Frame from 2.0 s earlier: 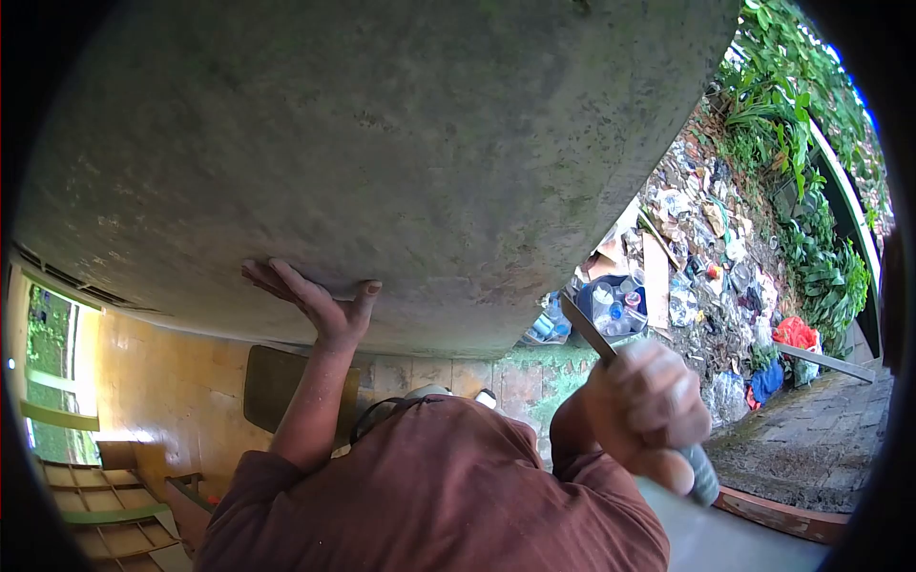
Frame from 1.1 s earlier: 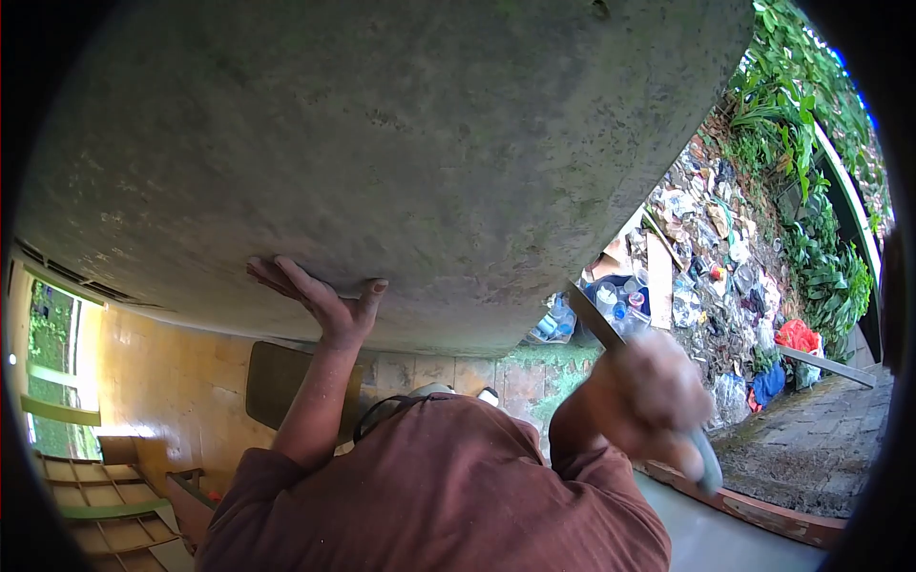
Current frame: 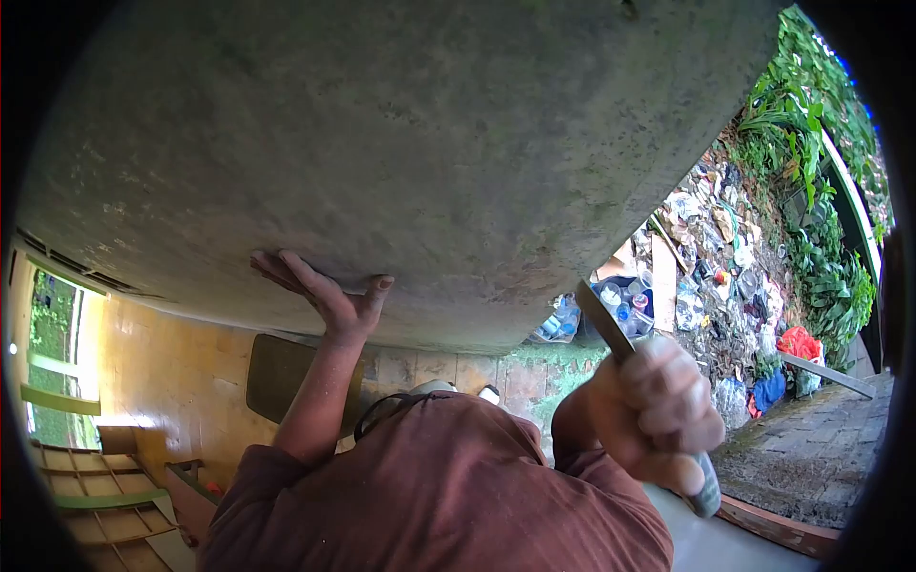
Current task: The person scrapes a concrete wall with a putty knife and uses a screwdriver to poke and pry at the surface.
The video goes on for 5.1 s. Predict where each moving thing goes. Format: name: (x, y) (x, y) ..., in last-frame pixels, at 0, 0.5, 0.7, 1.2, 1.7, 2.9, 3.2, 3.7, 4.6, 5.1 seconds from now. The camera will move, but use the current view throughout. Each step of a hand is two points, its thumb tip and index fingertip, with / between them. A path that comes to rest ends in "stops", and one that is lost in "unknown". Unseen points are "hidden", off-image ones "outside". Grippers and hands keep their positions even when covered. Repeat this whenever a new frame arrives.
metal putty knife with dark handle: (648, 392) (655, 391) (637, 363) (642, 370) (663, 397) (635, 357) (643, 382) (603, 388) (583, 413) (405, 420)
right hand: (682, 448)/(648, 410) (692, 474)/(664, 430) (688, 443)/(652, 410) (689, 456)/(658, 422) (702, 466)/(669, 420) (694, 456)/(659, 409) (692, 481)/(656, 428) (639, 495)/(622, 433) (617, 480)/(586, 422) (393, 434)/(404, 415)

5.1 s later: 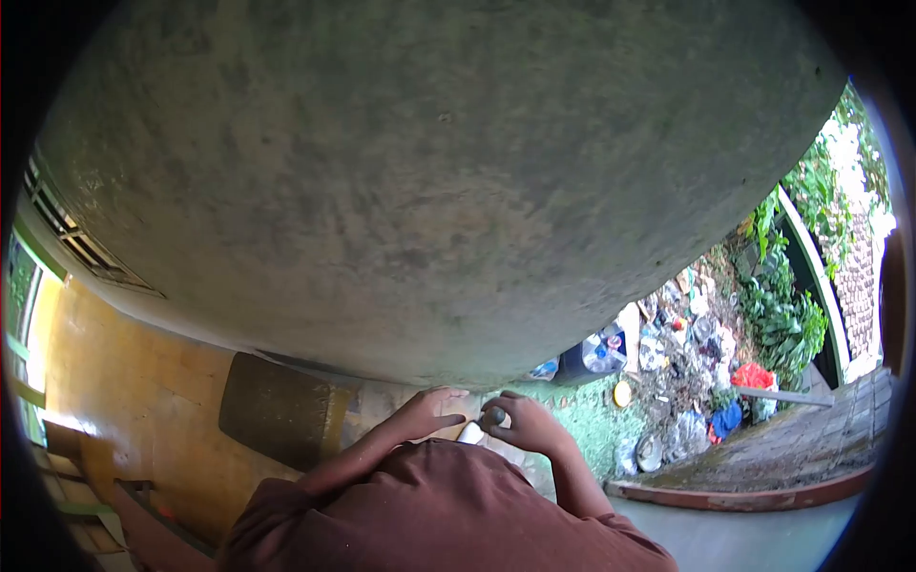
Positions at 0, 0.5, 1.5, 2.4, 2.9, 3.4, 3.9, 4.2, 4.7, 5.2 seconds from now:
metal putty knife with dark handle: (497, 412) (543, 435) (522, 351) (529, 320) (520, 345) (534, 323) (517, 351) (521, 341) (533, 322) (520, 347)
left hand: (461, 414)/(463, 388) (379, 383)/(382, 371) (329, 245)/(293, 218) (329, 253)/(288, 219) stops
right hand: (488, 425)/(491, 409) (514, 453)/(528, 424) (527, 327)/(506, 355) (533, 301)/(512, 333) (527, 313)/(508, 348) (540, 301)/(518, 333) (523, 318)/(506, 352) (531, 306)/(510, 342) (538, 297)/(517, 333) (530, 311)/(510, 348)

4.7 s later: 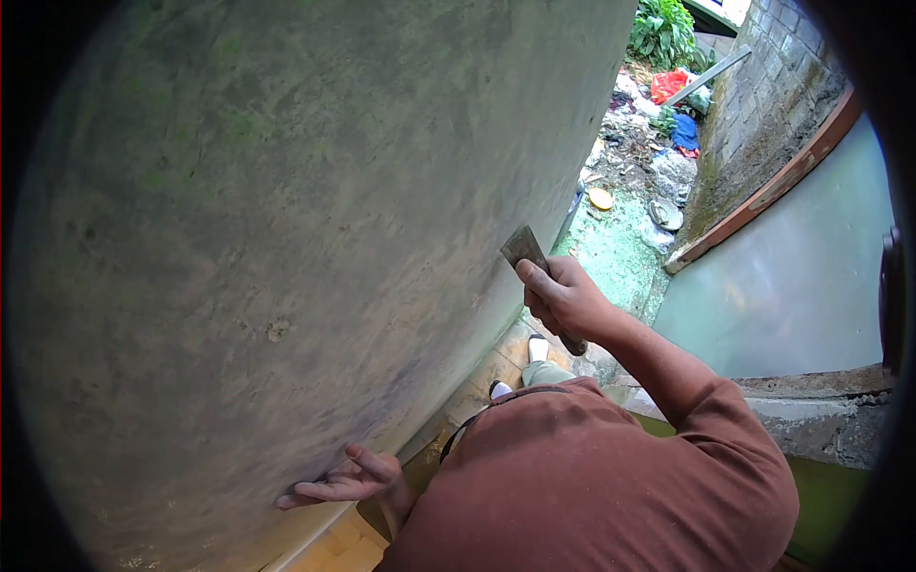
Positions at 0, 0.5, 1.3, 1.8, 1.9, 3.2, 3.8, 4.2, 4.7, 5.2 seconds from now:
metal putty knife with dark handle: (545, 289) (557, 316) (552, 296) (559, 305) (548, 322) (571, 295) (558, 286) (556, 288) (567, 312) (555, 279)
right hand: (525, 266)/(542, 309) (530, 281)/(548, 324) (532, 268)/(548, 306) (534, 279)/(550, 319) (519, 290)/(537, 329) (549, 266)/(564, 304) (536, 255)/(551, 295) (539, 255)/(553, 300) (547, 274)/(560, 312) (534, 256)/(553, 298)

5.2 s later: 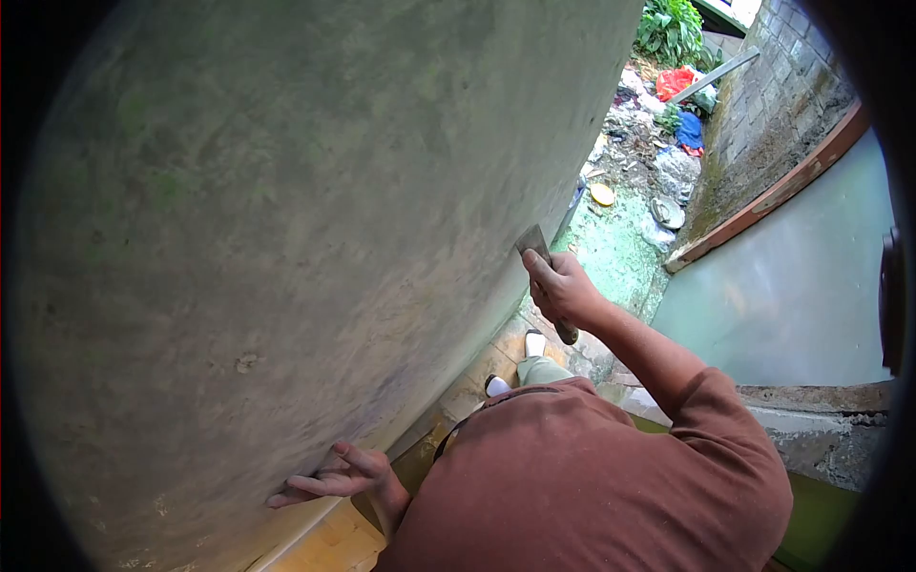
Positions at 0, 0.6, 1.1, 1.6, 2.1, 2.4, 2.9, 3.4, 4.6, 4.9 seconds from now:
metal putty knife with dark handle: (550, 283) (564, 311) (557, 279) (576, 288) (575, 307) (572, 286) (584, 305) (570, 317) (553, 341) (514, 330)
right hand: (528, 260)/(547, 303) (538, 272)/(554, 311) (543, 237)/(558, 284) (556, 260)/(571, 299) (549, 270)/(562, 311) (550, 252)/(564, 295) (556, 273)/(573, 313) (538, 278)/(563, 314) (518, 317)/(542, 346) (478, 319)/(507, 347)

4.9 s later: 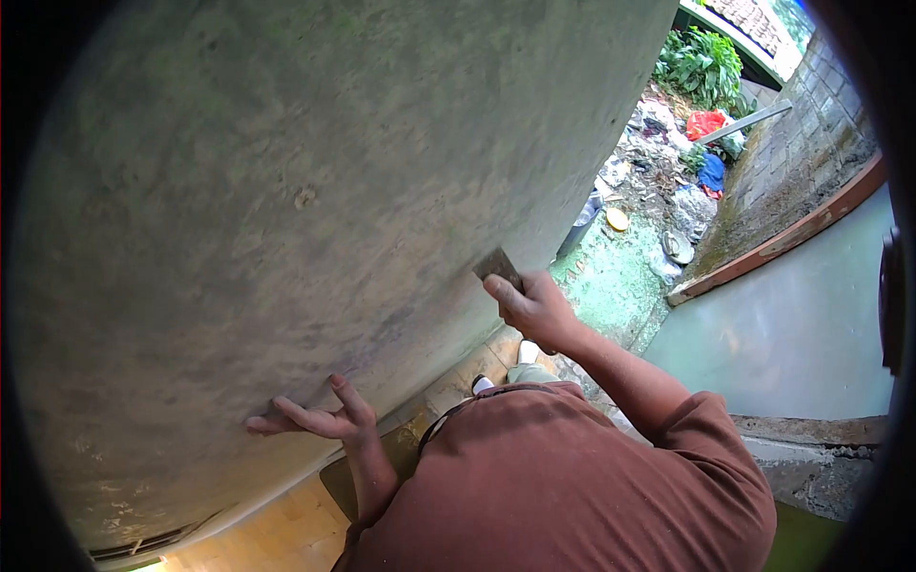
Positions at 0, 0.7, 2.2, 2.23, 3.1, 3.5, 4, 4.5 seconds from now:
metal putty knife with dark handle: (518, 299) (505, 360) (508, 350) (510, 350) (502, 332) (500, 330) (501, 335) (502, 343)
right hand: (487, 280)/(509, 316) (494, 372)/(495, 372) (603, 183)/(597, 164) (605, 184)/(598, 167) (625, 186)/(617, 181) (622, 189)/(615, 183) (620, 189)/(610, 185) (618, 189)/(607, 182)

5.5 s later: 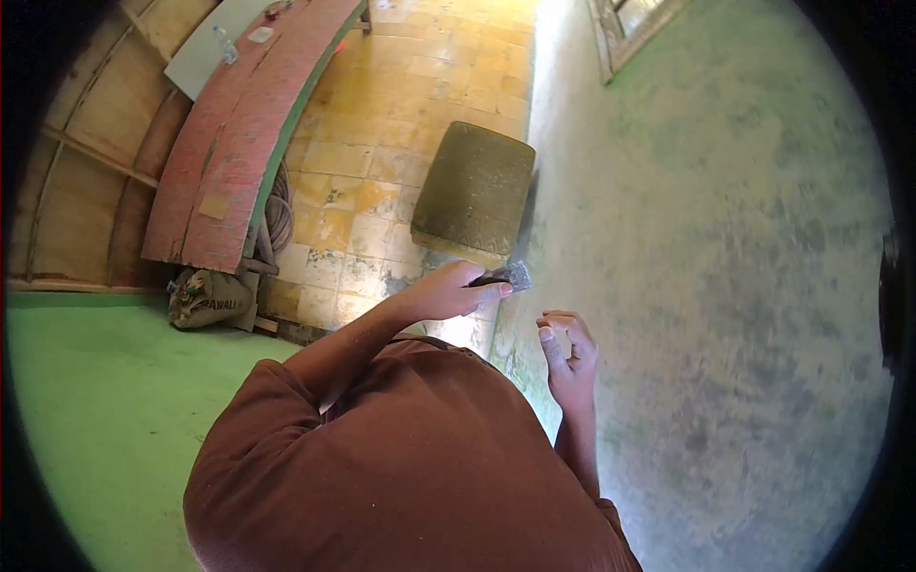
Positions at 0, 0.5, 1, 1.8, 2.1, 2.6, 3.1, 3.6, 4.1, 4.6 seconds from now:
metal putty knife with dark handle: (479, 285) (392, 208) (394, 124) (430, 66) (468, 122) (477, 261) (545, 307) (557, 312) (583, 317) (600, 320)
left hand: (507, 290)/(478, 304) (416, 198)/(409, 224) (415, 117)/(405, 140) (446, 73)/(430, 79) (480, 135)/(463, 138) (493, 276)/(475, 276) (556, 318)/(539, 317) (573, 323)/(555, 317) (598, 331)/(577, 323) (606, 331)/(588, 324)
right hand: (542, 328)/(545, 323) (475, 204)/(475, 206) (472, 105)/(464, 116) (496, 115)/(486, 116) (475, 234)/(468, 226) (472, 397)/(470, 388) (668, 475)/(695, 489) (714, 444)/(736, 483) (708, 447)/(730, 479) unknown

